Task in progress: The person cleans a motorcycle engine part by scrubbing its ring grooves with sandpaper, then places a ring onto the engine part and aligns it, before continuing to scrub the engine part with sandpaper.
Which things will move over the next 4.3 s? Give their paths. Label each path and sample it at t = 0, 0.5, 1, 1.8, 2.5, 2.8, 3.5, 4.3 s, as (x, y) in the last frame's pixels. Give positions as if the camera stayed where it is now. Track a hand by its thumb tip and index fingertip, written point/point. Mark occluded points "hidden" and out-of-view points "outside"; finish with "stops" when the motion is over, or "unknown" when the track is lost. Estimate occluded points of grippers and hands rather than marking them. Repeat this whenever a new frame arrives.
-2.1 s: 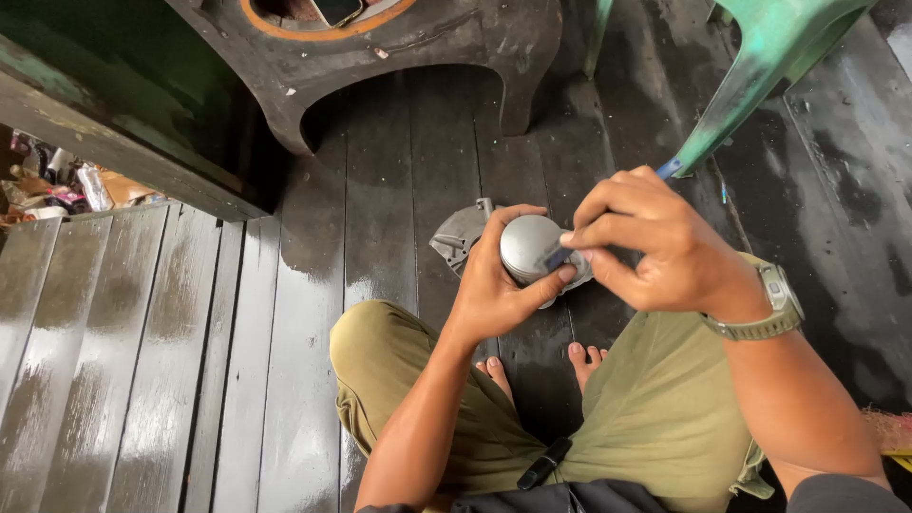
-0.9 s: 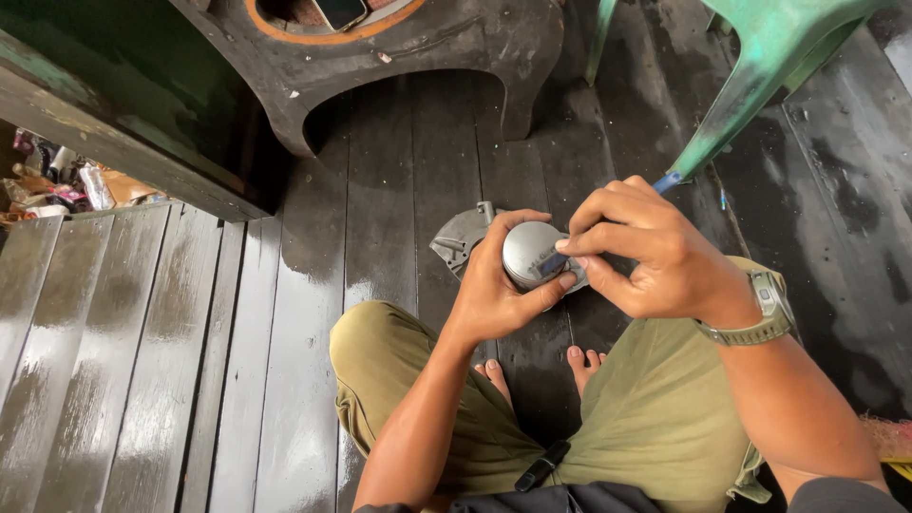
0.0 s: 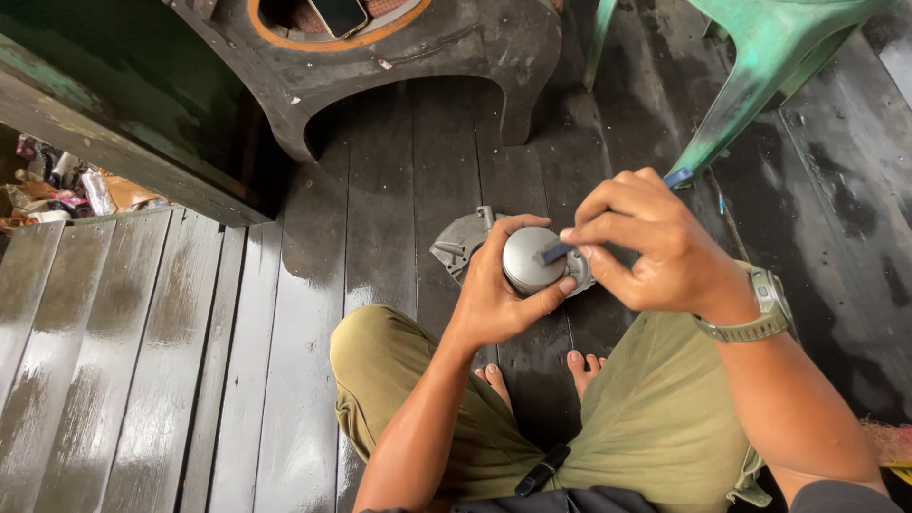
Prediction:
right hand: (580, 238)/(583, 250) (582, 233)/(584, 246) (578, 243)/(575, 255) (588, 226)/(582, 238) (583, 233)/(578, 240) (586, 229)/(579, 234) (578, 238)/(568, 248) (586, 220)/(578, 229)

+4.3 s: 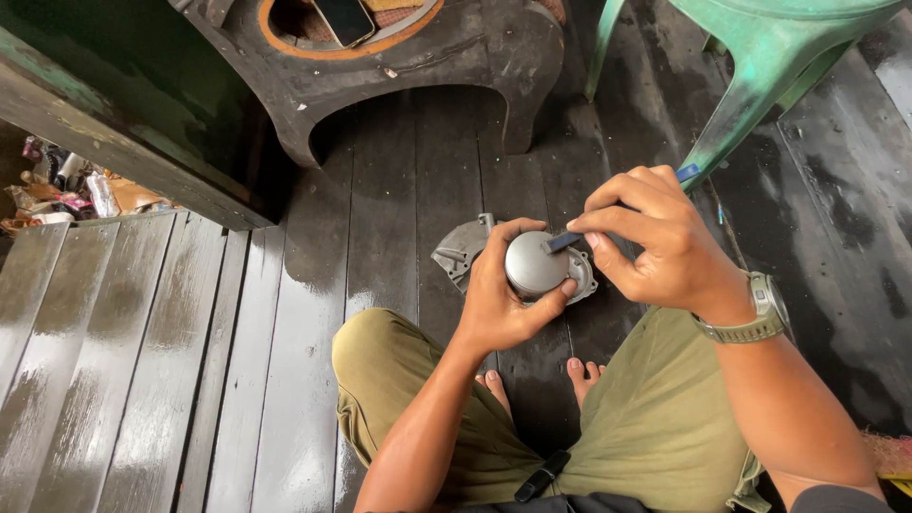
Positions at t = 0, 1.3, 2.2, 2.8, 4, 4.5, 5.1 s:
blue-handled toothbrush: (564, 241) (559, 253) (554, 259) (559, 241) (554, 262) (563, 246) (563, 246)
right hand: (588, 226)/(580, 235) (581, 239)/(576, 248) (577, 244)/(570, 252) (582, 228)/(576, 233) (576, 246)/(568, 255) (583, 231)/(576, 237) (584, 231)/(579, 238)

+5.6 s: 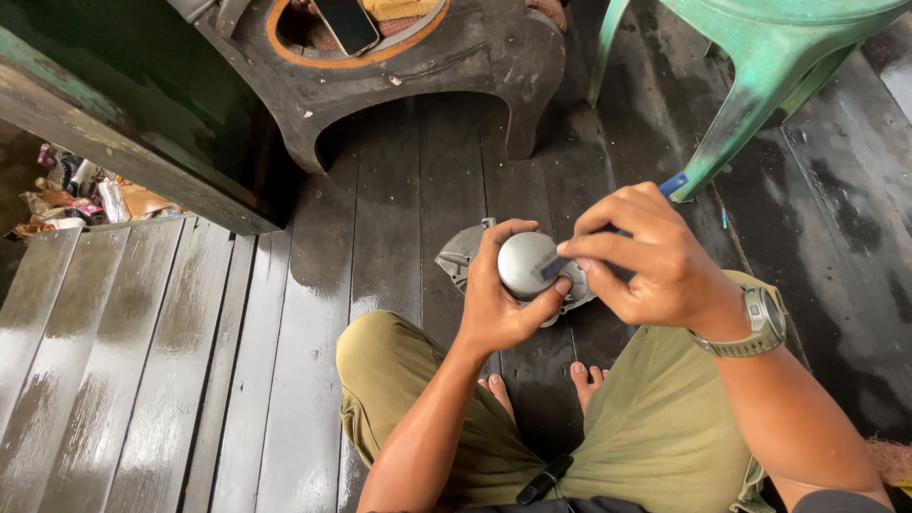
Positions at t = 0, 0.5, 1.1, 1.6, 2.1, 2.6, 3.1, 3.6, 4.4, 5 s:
blue-handled toothbrush: (556, 266) (559, 255) (557, 260) (557, 249) (555, 264) (561, 252) (553, 269) (562, 240) (553, 261) (553, 251)
left hand: (568, 284)/(533, 229) (564, 283)/(526, 229) (557, 277)/(507, 210) (557, 277)/(511, 212) (564, 276)/(510, 213) (566, 277)/(512, 227) (560, 269)/(510, 222) (568, 272)/(526, 214) stops
right hand: (579, 249)/(569, 257) (583, 241)/(573, 248) (582, 253)/(568, 254) (581, 245)/(570, 246) (577, 255)/(564, 256) (581, 246)/(569, 244) (575, 260)/(562, 260) (586, 236)/(575, 238) (577, 249)/(567, 254) (576, 239)/(569, 247)

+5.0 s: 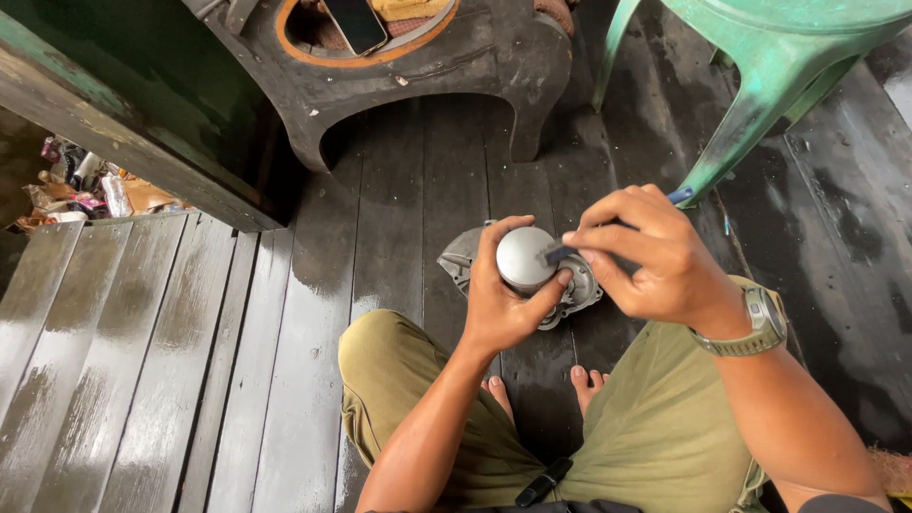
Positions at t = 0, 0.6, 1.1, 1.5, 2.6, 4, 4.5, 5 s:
blue-handled toothbrush: (560, 254) (556, 254) (554, 274) (553, 274) (560, 244) (561, 246) (558, 267) (561, 247)
left hand: (571, 277)/(530, 221) (575, 281)/(534, 226) (574, 279)/(534, 222) (574, 279)/(534, 224) (572, 281)/(535, 226) (578, 279)/(516, 210) (568, 277)/(516, 229) (574, 278)/(524, 234)
right hand: (583, 242)/(576, 250) (580, 241)/(570, 249) (577, 259)/(566, 267) (578, 256)/(567, 263) (586, 233)/(575, 240) (588, 239)/(574, 241) (580, 261)/(569, 262) (576, 247)/(572, 240)

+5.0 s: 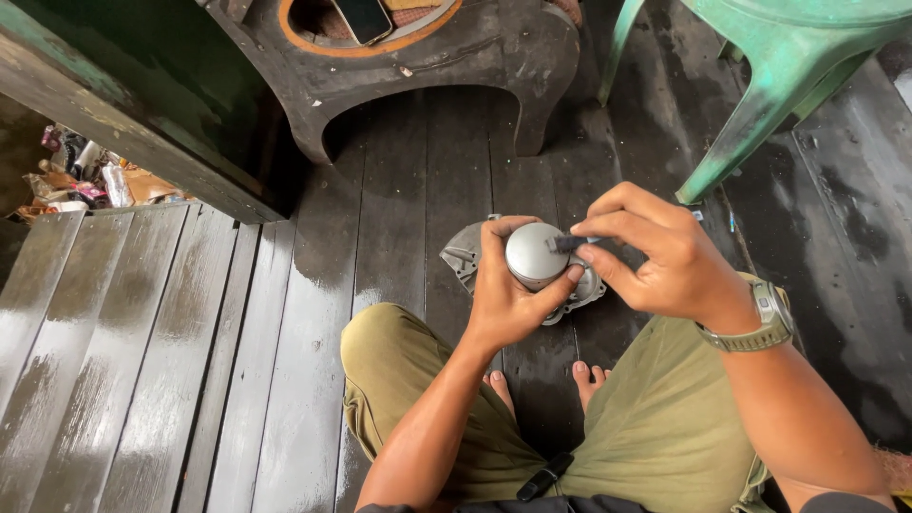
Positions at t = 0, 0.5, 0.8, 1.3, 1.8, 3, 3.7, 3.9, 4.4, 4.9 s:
blue-handled toothbrush: (569, 244) (567, 260) (564, 269) (571, 241) (561, 272) (566, 256) (564, 258) (567, 242) (564, 264) (569, 242)
left hand: (581, 276)/(531, 230) (574, 271)/(534, 212) stops
right hand: (583, 244)/(580, 237) (582, 259)/(575, 251) (578, 267)/(569, 258) (588, 245)/(582, 237) (578, 268)/(566, 260) (578, 259)/(569, 248) (578, 258)/(563, 248) (582, 243)/(570, 234) (579, 263)/(569, 257) (586, 243)/(578, 236)

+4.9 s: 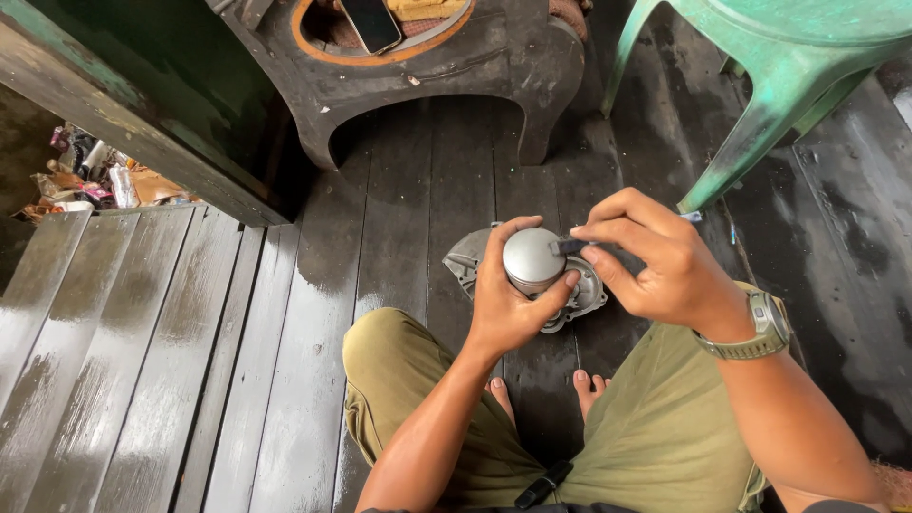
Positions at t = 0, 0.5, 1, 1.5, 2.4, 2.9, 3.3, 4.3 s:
blue-handled toothbrush: (571, 247) (560, 269) (572, 254) (565, 256) (564, 255) (575, 245) (572, 254) (576, 235)
left hand: (579, 280)/(539, 221) (577, 276)/(539, 219) (581, 283)/(542, 225) (569, 271)/(534, 219) (575, 274)/(525, 218) (574, 275)/(533, 220) (568, 275)/(534, 213) (523, 264)/(530, 211)
right hand: (588, 248)/(581, 241) (579, 264)/(565, 260) (582, 247)/(568, 242) (576, 239)/(556, 246) (572, 248)/(560, 239) (582, 234)/(571, 232) (581, 238)/(568, 242) (591, 227)/(571, 226)

